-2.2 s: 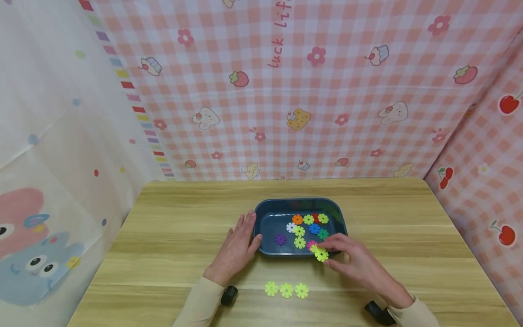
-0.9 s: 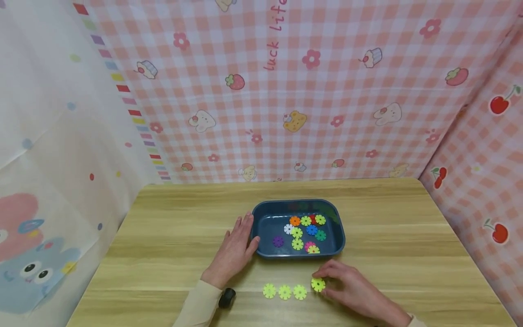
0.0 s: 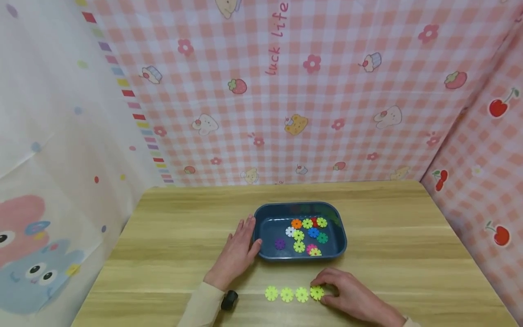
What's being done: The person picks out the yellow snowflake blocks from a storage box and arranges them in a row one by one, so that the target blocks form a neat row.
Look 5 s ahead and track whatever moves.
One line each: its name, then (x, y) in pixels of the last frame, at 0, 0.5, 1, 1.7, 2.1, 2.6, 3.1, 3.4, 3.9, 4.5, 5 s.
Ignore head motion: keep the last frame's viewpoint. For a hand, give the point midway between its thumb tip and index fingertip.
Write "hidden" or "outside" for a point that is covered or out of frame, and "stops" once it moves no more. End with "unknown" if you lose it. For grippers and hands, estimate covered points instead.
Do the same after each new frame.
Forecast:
right hand: (310, 287) (309, 288) (316, 265) (310, 238) (303, 232) (296, 229) (295, 228) (295, 228) (296, 231) (295, 234) (294, 237)

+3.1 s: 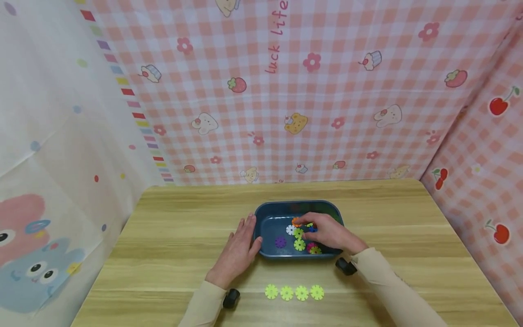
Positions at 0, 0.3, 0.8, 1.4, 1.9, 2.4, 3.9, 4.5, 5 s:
yellow snowflake block: (299, 233) (299, 233) (299, 234) (299, 235) (300, 236) (299, 233) (312, 243) (319, 252) (326, 261)
right hand: (295, 227) (295, 227) (296, 230) (295, 233) (294, 235) (294, 231) (306, 241) (314, 250) (320, 259)

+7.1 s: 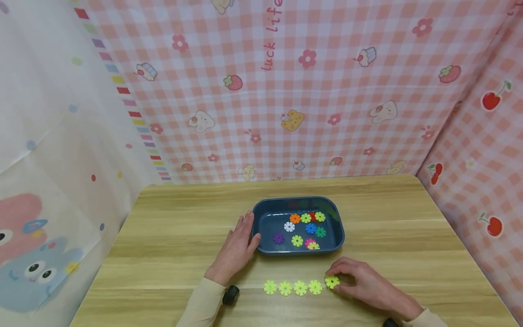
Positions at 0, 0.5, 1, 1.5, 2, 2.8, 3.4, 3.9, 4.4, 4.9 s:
yellow snowflake block: (306, 218) (306, 218) (306, 218) (306, 218) (306, 218) (306, 218) (304, 217) (292, 219) (291, 221) (284, 229)
yellow snowflake block: (320, 217) (320, 217) (320, 217) (320, 217) (320, 217) (320, 217) hidden hidden (294, 226) (287, 231)
orange snowflake block: (295, 219) (295, 219) (295, 219) (295, 219) (295, 219) (295, 219) (295, 219) (287, 219) (284, 218) (278, 224)
right hand: (323, 276) (322, 278) (322, 281) (325, 260) (318, 219) (295, 206) (298, 213) (282, 220) (285, 218) (282, 224)

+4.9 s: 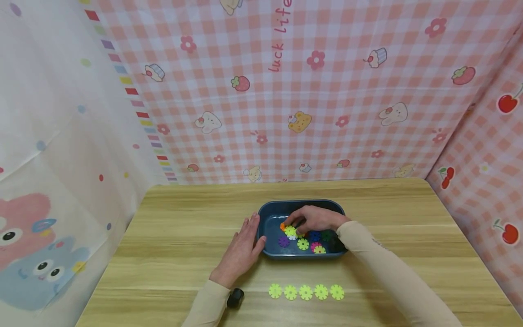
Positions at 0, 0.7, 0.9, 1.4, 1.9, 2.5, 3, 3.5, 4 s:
yellow snowflake block: (289, 232) (289, 232) (288, 232) (287, 233) (288, 225) (294, 220) (301, 222) (308, 225) (319, 230)
right hand: (288, 226) (285, 230) (285, 231) (284, 231) (284, 224) (290, 220) (296, 220) (303, 224) (313, 228)

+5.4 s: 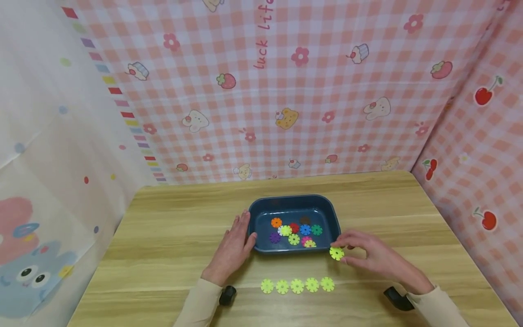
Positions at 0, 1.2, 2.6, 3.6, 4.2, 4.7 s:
yellow snowflake block: (337, 253) (343, 278) (341, 284) stops
right hand: (331, 249) (336, 271) (334, 259) (294, 230) (285, 224) (283, 223)

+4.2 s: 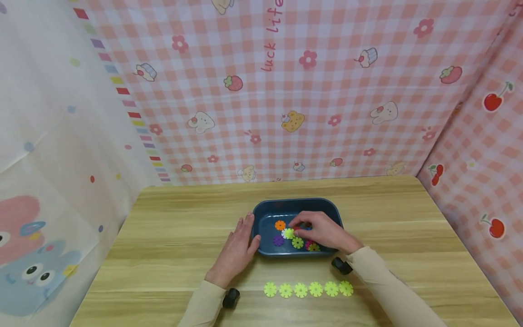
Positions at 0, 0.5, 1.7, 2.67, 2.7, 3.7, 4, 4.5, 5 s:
yellow snowflake block: (289, 233) (289, 233) (289, 235) (295, 228) (296, 228) (318, 235) (325, 239) (339, 246) (354, 263)
right hand: (289, 227) (287, 226) (285, 233) (290, 226) (291, 227) (311, 234) (319, 237) (333, 243) (347, 258)

